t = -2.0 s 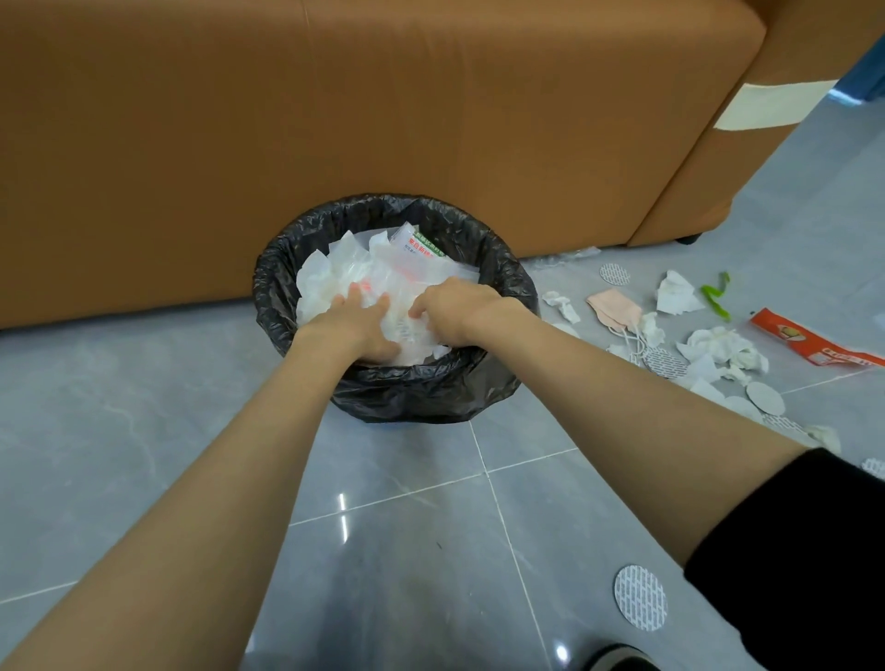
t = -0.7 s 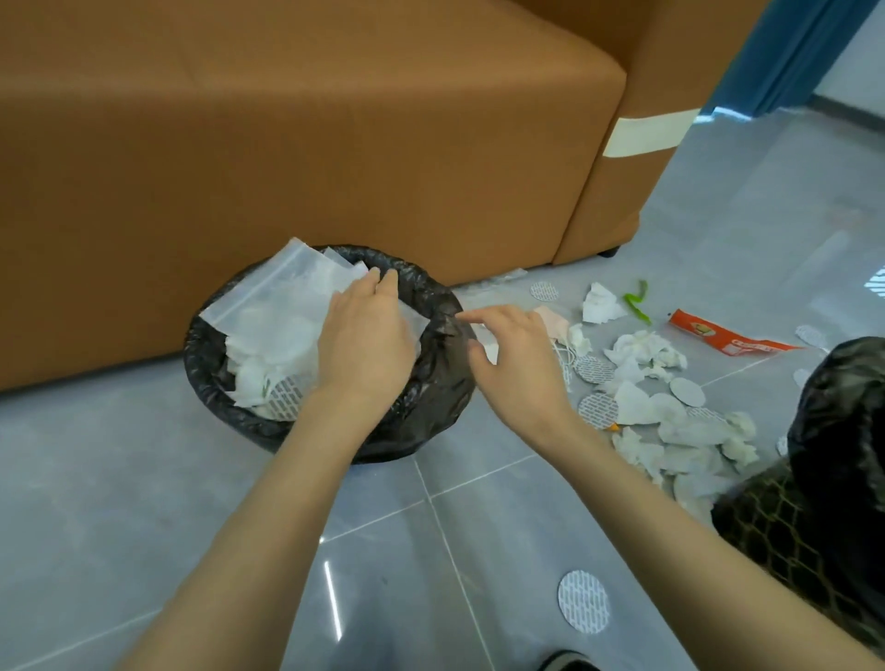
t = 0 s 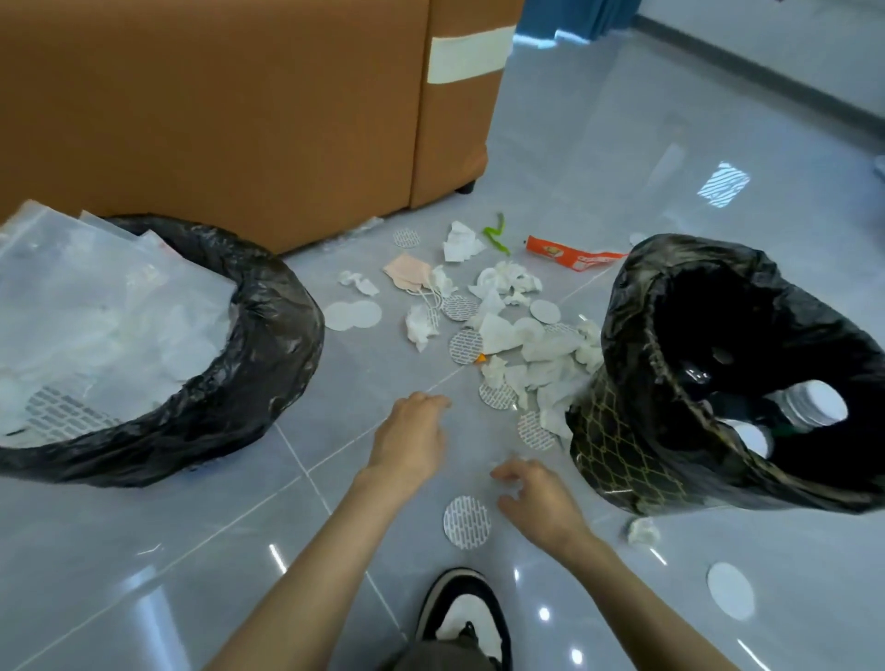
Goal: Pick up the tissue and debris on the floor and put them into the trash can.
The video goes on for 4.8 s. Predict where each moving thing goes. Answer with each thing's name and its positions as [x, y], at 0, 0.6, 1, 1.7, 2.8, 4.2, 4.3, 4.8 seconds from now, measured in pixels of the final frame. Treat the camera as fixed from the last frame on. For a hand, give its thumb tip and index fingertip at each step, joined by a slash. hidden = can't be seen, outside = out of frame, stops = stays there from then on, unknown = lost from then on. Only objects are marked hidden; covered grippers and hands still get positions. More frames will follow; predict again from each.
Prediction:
printed round seal: [466, 522] [472, 524] [457, 456] [400, 413] [371, 416] [325, 371] [309, 346] [39, 303]
white tissue wad with seal: [553, 412] [553, 412] [550, 424] [470, 468] [451, 471] [427, 394] [424, 361] [195, 250]
left hand: [437, 424]/[448, 389] [470, 535]/[474, 494] [456, 460]/[448, 441] [400, 416]/[392, 403] [374, 422]/[370, 407] [341, 372]/[342, 353] [330, 345]/[325, 319] [103, 297]/[61, 248]
right hand: [501, 494]/[492, 471] [535, 503]/[518, 456] [548, 463]/[543, 438] [464, 494]/[459, 476] [445, 499]/[464, 440] [415, 415]/[410, 405] [413, 380]/[408, 372] [207, 273]/[214, 247]

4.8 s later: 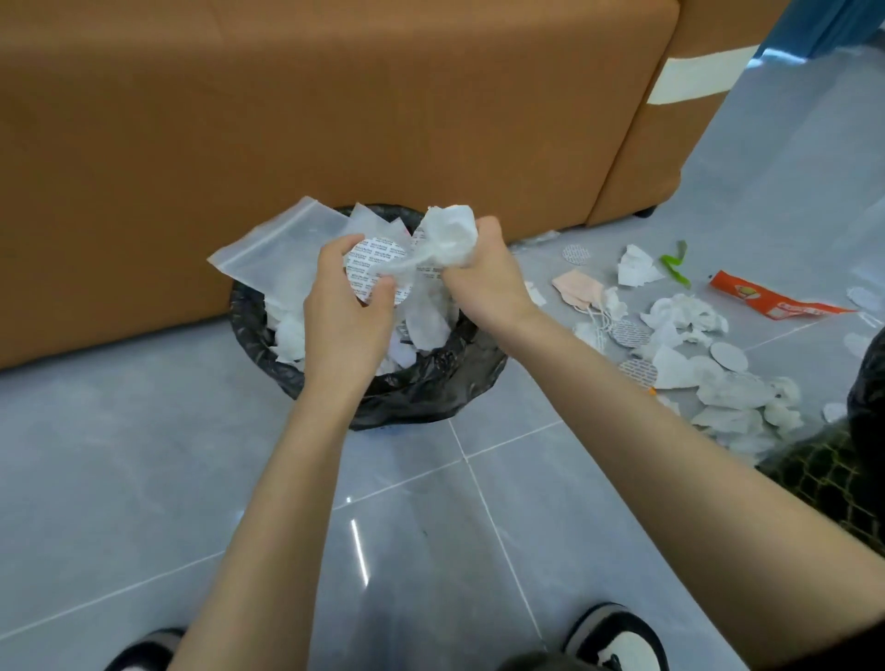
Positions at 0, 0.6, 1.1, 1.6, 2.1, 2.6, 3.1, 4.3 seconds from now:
printed round seal: [378, 268] [342, 298] [357, 320] [350, 327] [362, 307] stops
white tissue wad with seal: [445, 241] [372, 264] [378, 301] [379, 313] [397, 290] hidden hidden hidden
clear plastic zip bag: [288, 259] [288, 259] [288, 279] [309, 290] [260, 285] stops
left hand: [382, 271]/[360, 227] [342, 309]/[321, 270] [341, 339]/[339, 304] [354, 352]/[345, 313] [352, 338]/[327, 262] [515, 277]/[498, 172] [740, 442]/[741, 411] [872, 668]/outside
right hand: [449, 262]/[458, 240] [382, 298]/[378, 246] [409, 322]/[377, 295] [416, 331]/[381, 310] [437, 304]/[413, 275] [594, 339]/[574, 304] [815, 566]/[773, 524] outside

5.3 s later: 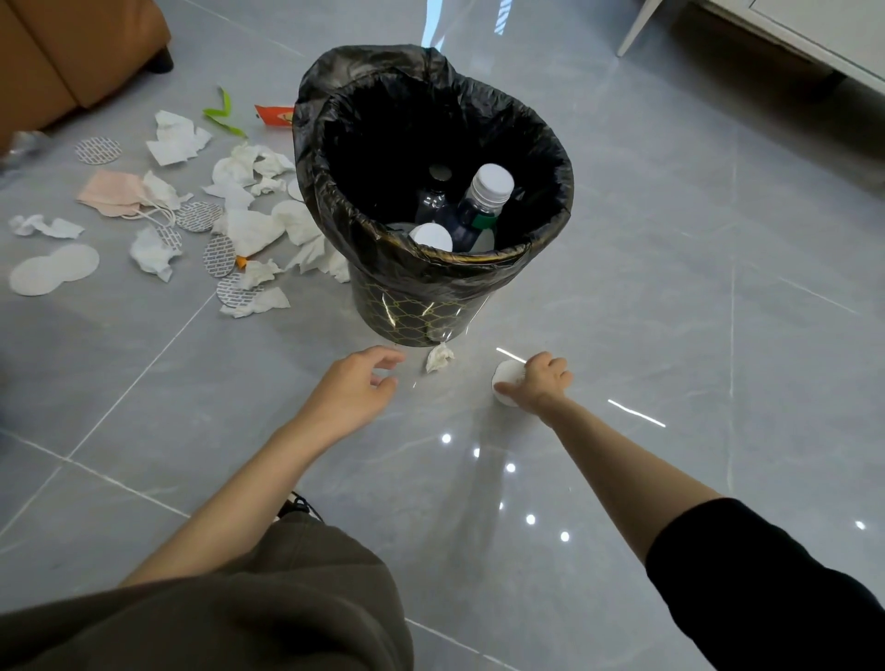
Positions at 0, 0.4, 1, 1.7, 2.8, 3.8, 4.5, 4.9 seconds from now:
white discs with crumpled tissue: [507, 380] [456, 372] [392, 388] [294, 340] [274, 350] outside outside outside
printed round seal with tissue scrap: [239, 291] [239, 291] [239, 291] [219, 288] [201, 410] outside outside hidden
left hand: [392, 376]/[404, 352] [386, 375]/[398, 349] [314, 362]/[324, 335] [250, 334]/[249, 287] [243, 418]/[217, 395] outside outside outside
right hand: [497, 381]/[535, 364] [444, 377]/[478, 342] [369, 379]/[382, 366] [265, 331]/[269, 322] [228, 340]/[241, 336] outside outside outside

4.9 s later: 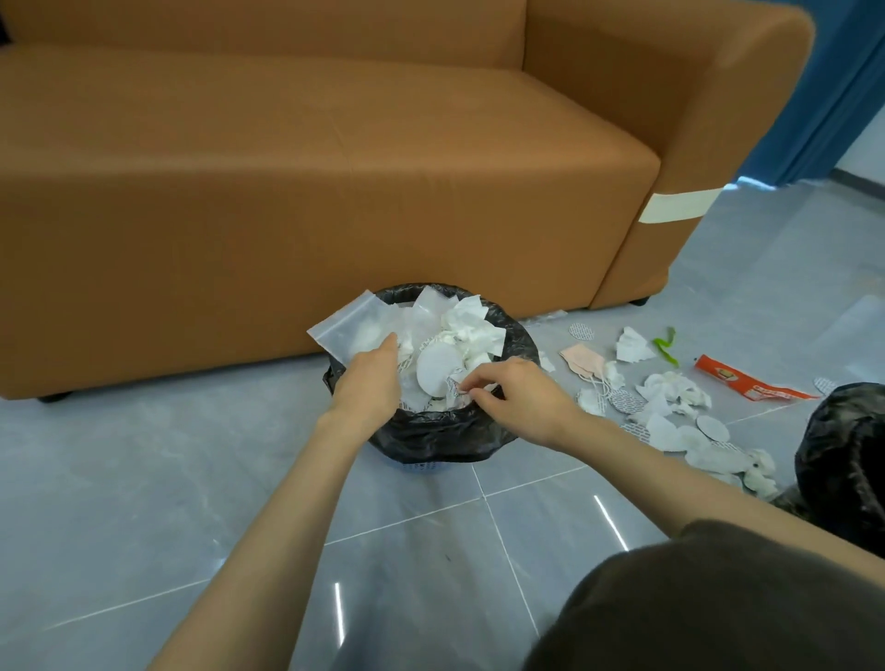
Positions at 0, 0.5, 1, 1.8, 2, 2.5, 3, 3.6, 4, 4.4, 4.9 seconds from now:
gold-patterned trash can with black liner: [841, 463] [841, 463] outside outside outside [842, 598] stops
small white tissue scrap: [643, 487] [643, 487] [643, 487] [643, 487] [643, 487] [643, 487] [633, 500] [649, 393] [542, 309] [427, 316] hidden
flat white tissue sheet: [714, 486] [714, 486] [714, 486] [714, 486] [714, 486] [714, 486] [700, 500] [689, 434] [602, 318] [479, 302] [497, 300]
left hand: [373, 375]/[391, 333] [522, 293]/[542, 256] [695, 306]/[711, 297] [722, 384]/[738, 368] [724, 404]/[739, 386] [668, 462]/[684, 439] [632, 503]/[645, 491] [658, 396]/[674, 378] [551, 314]/[569, 288] [438, 332]/[434, 294] [488, 305]/[492, 267]
right hand: [471, 386]/[460, 387] [621, 361]/[601, 358] [793, 422]/[781, 385] [877, 456]/outside outside [745, 510]/[740, 464] [694, 523]/[685, 502] [677, 455]/[668, 440] [595, 345]/[587, 329] [478, 340]/[458, 311] [537, 337]/[522, 307]

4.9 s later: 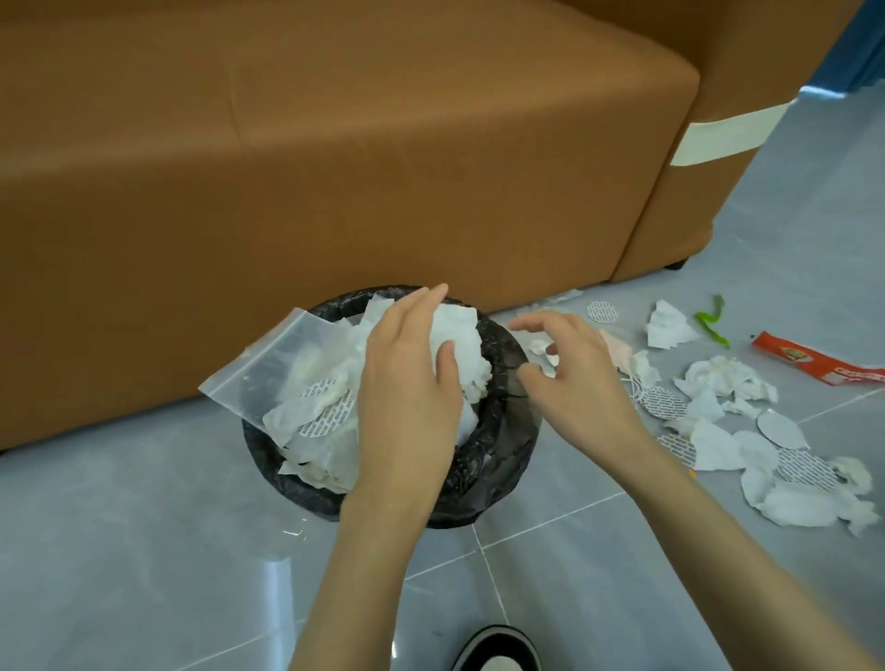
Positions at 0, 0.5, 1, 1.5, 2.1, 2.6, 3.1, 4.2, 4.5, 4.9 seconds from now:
pair of overlapping white discs: [558, 387] [558, 387] [558, 387] [558, 387] [560, 410] [554, 451] [554, 457] [405, 302] [300, 326] hidden
crumpled white tissue: [620, 412] [620, 412] [620, 412] [616, 415] [601, 468] [601, 471] [606, 479] [477, 304] [378, 329] hidden
printed round seal: hidden hidden hidden hidden [600, 434] [606, 455] stops
clear plastic zip bag: [270, 371] [270, 371] [270, 371] [270, 371] [270, 371] [270, 371] [270, 371] [270, 371] [270, 371] [281, 347]
left hand: [443, 334]/[446, 276] [564, 389]/[589, 336] [483, 400]/[496, 358] [539, 403]/[550, 364] [558, 413]/[554, 392] [560, 454]/[546, 413] [562, 458]/[546, 434] [390, 292]/[392, 262] [307, 336]/[300, 305] [322, 377]/[318, 353]
right hand: [528, 364]/[504, 322] [652, 440]/[641, 414] [631, 430]/[628, 406] [609, 444]/[604, 398] [607, 472]/[588, 458] [597, 482]/[599, 444] [600, 479]/[602, 461] [460, 315]/[485, 300] [370, 348]/[367, 318] [364, 387]/[354, 347]

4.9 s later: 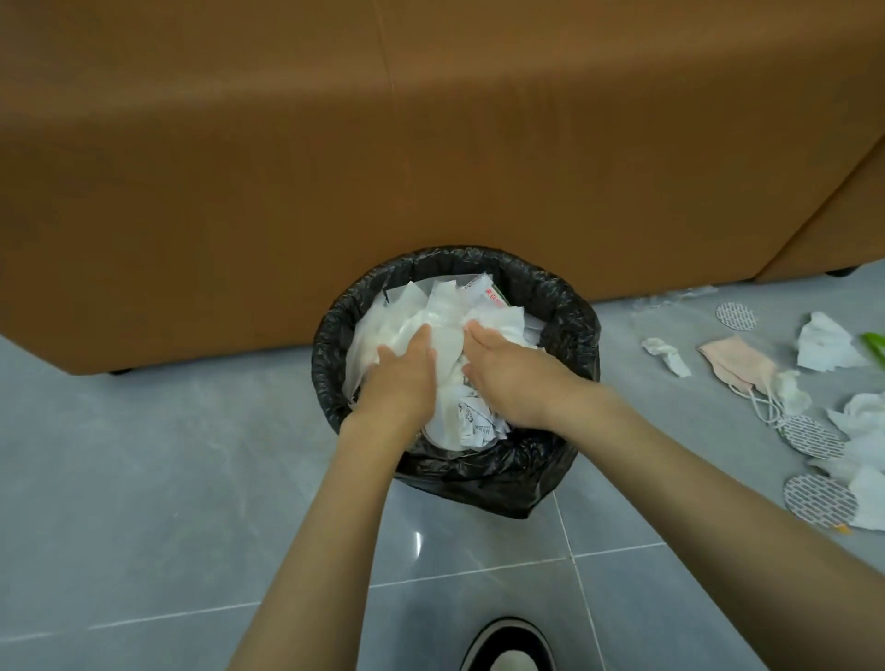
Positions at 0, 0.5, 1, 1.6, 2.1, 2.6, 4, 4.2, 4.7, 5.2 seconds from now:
printed round seal: [734, 486] [734, 486] [734, 486] [734, 486] [755, 509] [746, 537] [427, 320] [442, 336] hidden hidden
printed round seal with orange scrap: [819, 501] [819, 501] [819, 501] [812, 511] [807, 519] [833, 535] [511, 310] [518, 314] [497, 336] [513, 331]
clear plastic zip bag: [387, 311] [405, 311] [377, 309] [377, 309] [377, 309] [377, 309] [377, 309] [377, 309] [380, 325] [390, 322]
left hand: [426, 349]/[420, 323] [419, 376]/[420, 330] [448, 322]/[461, 240] [727, 394]/[756, 344] [748, 529]/[759, 500] [733, 542]/[732, 502] [423, 309]/[424, 284] [433, 331]/[438, 311] [430, 356]/[444, 348] [417, 343]/[446, 320]
right hand: [470, 367]/[461, 321] [469, 365]/[461, 344] [542, 313]/[535, 276] [771, 467]/[776, 434] [806, 523]/[823, 489] [825, 541]/[837, 525] [513, 311]/[515, 253] [524, 324]/[518, 284] [522, 363]/[492, 363] [543, 357]/[516, 363]

